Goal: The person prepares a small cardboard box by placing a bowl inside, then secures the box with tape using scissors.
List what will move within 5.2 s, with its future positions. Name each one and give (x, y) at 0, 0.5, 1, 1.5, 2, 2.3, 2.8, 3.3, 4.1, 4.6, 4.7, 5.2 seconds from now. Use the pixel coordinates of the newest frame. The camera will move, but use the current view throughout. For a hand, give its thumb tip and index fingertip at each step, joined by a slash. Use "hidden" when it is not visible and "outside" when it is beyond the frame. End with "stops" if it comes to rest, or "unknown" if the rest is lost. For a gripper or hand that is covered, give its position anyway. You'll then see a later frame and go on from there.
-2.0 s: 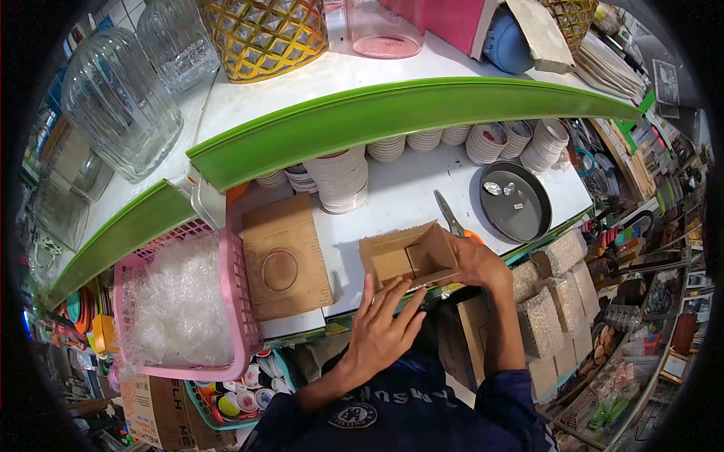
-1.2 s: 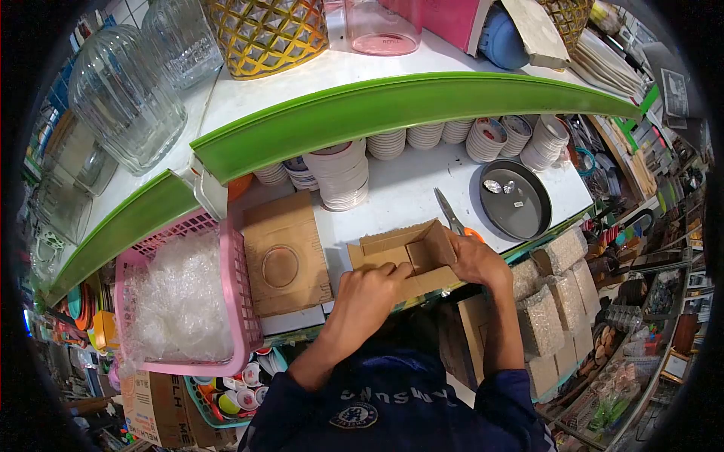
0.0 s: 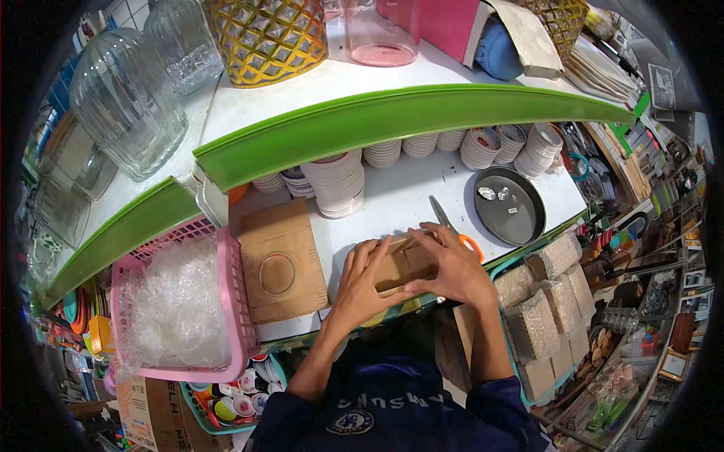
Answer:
small cardboard box: (403, 267) (403, 264) (404, 262) (403, 251) stops
left hand: (405, 293)/(388, 237) (407, 294)/(357, 241) (406, 292)/(360, 239) (406, 286)/(358, 237) (388, 328)/(357, 313) (346, 384)/(340, 375) (265, 422)/(264, 416) (239, 410)/(233, 406) (225, 373)/(218, 371) (220, 375)/(214, 376) (220, 375)/(216, 376) (217, 376)/(209, 374)
right hand: (411, 289)/(416, 230) (417, 293)/(428, 228) (418, 290)/(429, 230) (422, 283)/(436, 219) (441, 285)/(448, 246) (420, 308)/(419, 306) (293, 411)/(288, 410) (251, 399)/(245, 397) (235, 358)/(234, 349) (226, 360)/(230, 350) (228, 360)/(232, 350) (226, 356)/(232, 344)

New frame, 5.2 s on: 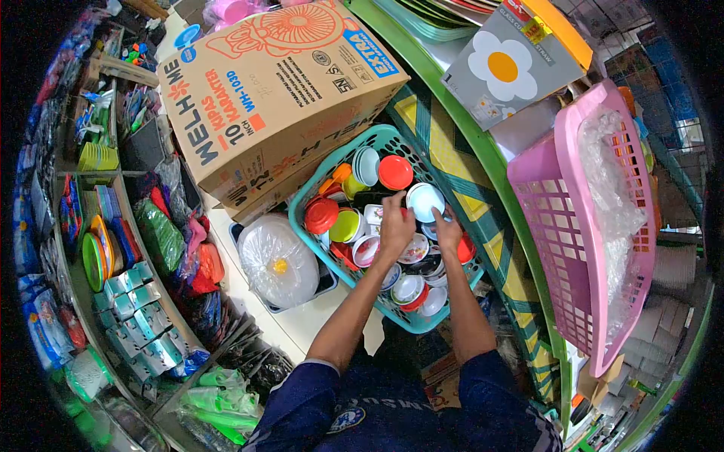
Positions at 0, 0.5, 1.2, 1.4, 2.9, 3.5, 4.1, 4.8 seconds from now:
stack of light blue bowls: (366, 166) (366, 165) (368, 180) (371, 191) (546, 402) (576, 419) (581, 418) (582, 417)
light blue bowl: (425, 202) (428, 211) (419, 246) (419, 250) hidden hidden hidden (587, 405)
left hand: (410, 209)/(402, 191) (369, 175)/(349, 169) (358, 187)/(348, 172) (359, 200)/(351, 187) (542, 411)/(551, 388) (571, 430)/(582, 420) (585, 411)/(590, 402) (588, 407)/(591, 396)
right hand: (433, 206)/(444, 204) (439, 218)/(444, 211) (430, 253)/(435, 243) (431, 257)/(438, 246) (548, 399)/(562, 389) (572, 413)/(583, 410) (584, 420)/(590, 413) (585, 421)/(587, 415)

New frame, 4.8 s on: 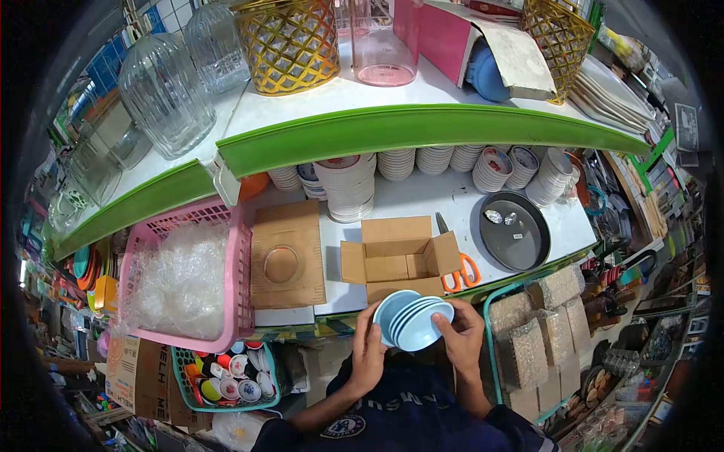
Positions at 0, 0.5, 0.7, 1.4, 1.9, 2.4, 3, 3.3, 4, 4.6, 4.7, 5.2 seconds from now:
stack of light blue bowls: (415, 322) (456, 319) (461, 318) (446, 317) (431, 311) (435, 306) (405, 299) (402, 299) (435, 309) (436, 303) (429, 302) (403, 286)
light blue bowl: (391, 312) (371, 313) (363, 308) (404, 311) hidden hidden hidden hidden hidden hidden hidden hidden
left hand: (373, 323)/(381, 303) (326, 315)/(359, 286) (313, 312)/(350, 279) (394, 327)/(396, 287) (399, 312)/(407, 286) (396, 303)/(408, 279) (364, 294)/(392, 274) (363, 294)/(389, 273) (408, 309)/(421, 281) (404, 300)/(420, 276) (400, 296)/(419, 273) (363, 281)/(393, 263)
right hand: (433, 316)/(438, 302) (459, 313)/(459, 292) (459, 319)/(460, 297) (459, 307)/(466, 290) (446, 302)/(449, 286) (459, 298)/(465, 283) (496, 281)/(495, 264) (498, 276)/(499, 262) (457, 295)/(460, 283) (462, 292)/(467, 279) (468, 287)/(474, 273) (505, 272)/(509, 262)

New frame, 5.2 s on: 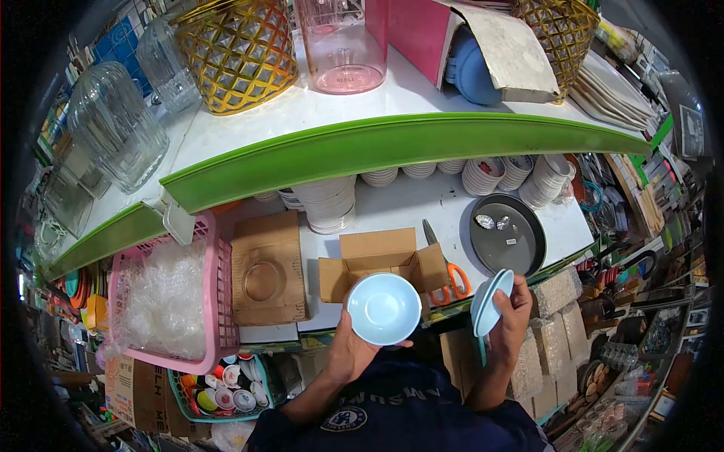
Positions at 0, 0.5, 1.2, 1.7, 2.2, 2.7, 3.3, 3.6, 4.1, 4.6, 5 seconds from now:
stack of light blue bowls: (384, 308) (407, 321) (424, 335) (400, 326) (410, 333) (433, 336) (440, 336) (436, 335) (431, 334) (438, 331) (443, 328)
left hand: (339, 306)/(373, 283) (375, 321)/(396, 295) (395, 334)/(407, 303) (361, 322)/(393, 300) (381, 328)/(402, 300) (407, 334)/(421, 305) (413, 328)/(433, 307) (406, 324)/(431, 309) (400, 323)/(425, 308) unknown
right hand: (496, 291)/(500, 278) (473, 299)/(478, 282) (452, 320)/(453, 302) (513, 296)/(506, 285) (484, 308)/(482, 295) (467, 312)/(459, 299) (475, 317)/(468, 304) (471, 314)/(463, 304) (487, 229)/(491, 219) (486, 234)/(487, 229) (494, 242)/(494, 236)

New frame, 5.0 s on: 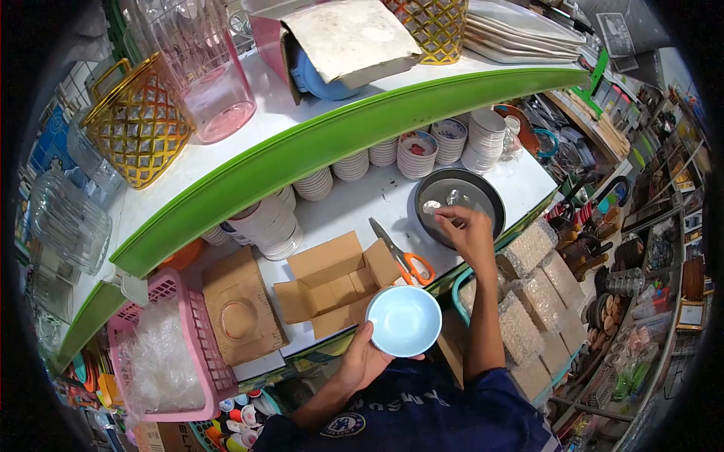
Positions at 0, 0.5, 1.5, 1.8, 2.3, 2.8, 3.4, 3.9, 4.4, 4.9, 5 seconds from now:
stack of light blue bowls: (404, 321) (386, 313) (340, 300) (339, 293) (336, 284) (333, 282) (331, 273) (335, 289) stops
small silver foil cup: (431, 207) (391, 293) (329, 302) (326, 294) (326, 284) (324, 282) (330, 282) (338, 302) stops
left hand: (368, 318)/(396, 297) (352, 313)/(382, 292) (301, 304)/(314, 274) (301, 298)/(310, 270) (297, 290)/(321, 274) (298, 288)/(303, 268) (304, 279)/(303, 259) (316, 298)/(311, 281) (325, 298)/(319, 273) (320, 294)/(328, 274) (319, 292)/(325, 273)
right hand: (439, 221)/(438, 214) (413, 307)/(404, 292) (365, 281)/(349, 257) (362, 272)/(348, 255) (361, 264)/(347, 251) (357, 270)/(346, 249) (351, 265)/(344, 245) (359, 287)/(355, 267) (352, 286)/(345, 268) (359, 278)/(349, 270) (353, 280)/(348, 271)

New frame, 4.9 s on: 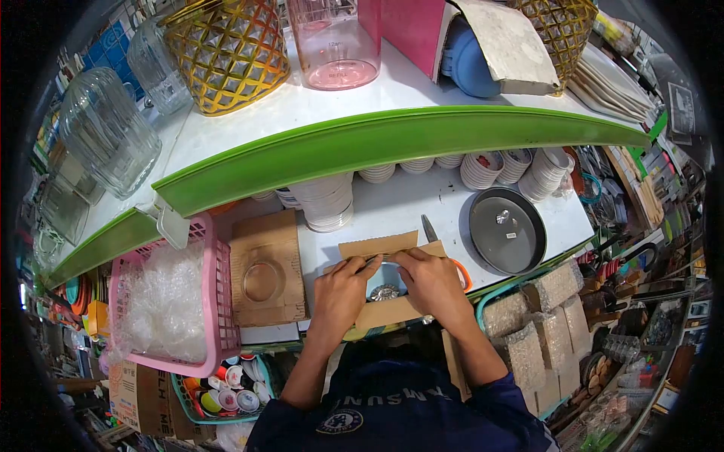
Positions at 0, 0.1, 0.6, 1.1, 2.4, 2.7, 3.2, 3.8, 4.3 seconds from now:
left hand: (363, 278)/(377, 260) (363, 275)/(374, 258) (334, 289)/(324, 270) (367, 311)/(367, 281) (360, 297)/(349, 268) (359, 295)/(352, 271) (358, 295)/(352, 273) (357, 296)/(364, 276) (316, 301)/(311, 279)
right hand: (406, 272)/(399, 262) (401, 272)/(398, 262) (453, 253)/(466, 227) (425, 280)/(430, 261) (421, 288)/(418, 278) (420, 288)/(417, 275) (419, 287)/(422, 260) (400, 298)/(398, 264) (393, 298)/(392, 266)

